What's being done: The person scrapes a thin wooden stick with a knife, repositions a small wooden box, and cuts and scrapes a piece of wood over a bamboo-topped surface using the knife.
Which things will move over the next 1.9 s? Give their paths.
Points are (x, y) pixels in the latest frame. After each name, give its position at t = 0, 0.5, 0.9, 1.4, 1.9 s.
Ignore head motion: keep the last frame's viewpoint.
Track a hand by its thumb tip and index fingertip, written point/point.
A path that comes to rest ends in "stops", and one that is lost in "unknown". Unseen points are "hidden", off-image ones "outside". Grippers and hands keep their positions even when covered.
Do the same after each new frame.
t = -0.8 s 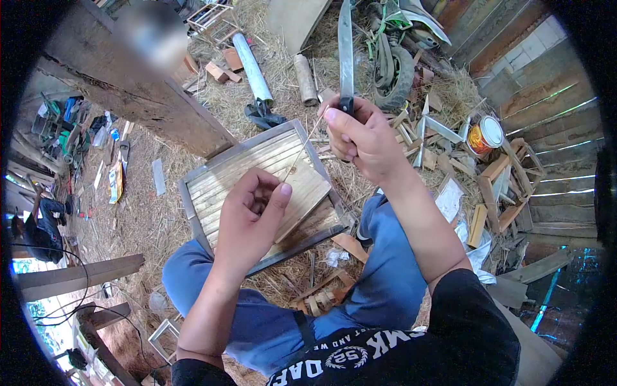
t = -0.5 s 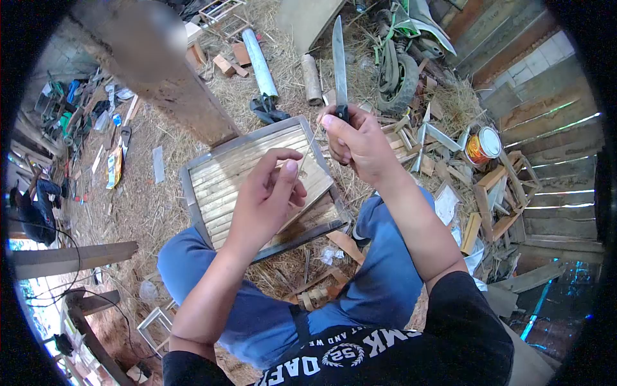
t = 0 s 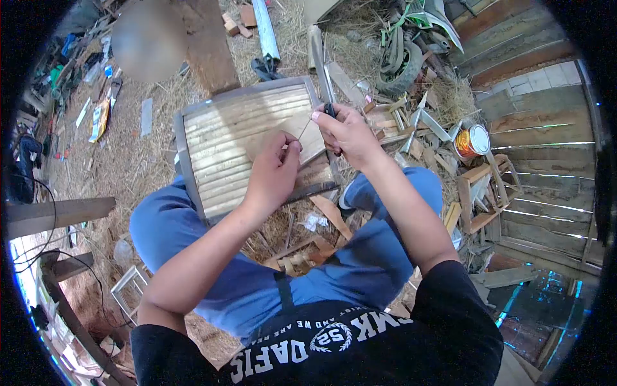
black-handled knife: (325, 87) (290, 163) (276, 176) (278, 175) (284, 173)
thin wooden stick: (302, 133) (280, 184) (274, 185) (274, 184) hidden
left hand: (297, 142)/(297, 147) (259, 192)/(258, 194) (264, 184)/(263, 184) stops
right hand: (313, 116)/(314, 117) (300, 180)/(308, 185) (285, 187)/(299, 189) (288, 184)/(304, 190) (294, 184)/(309, 192)

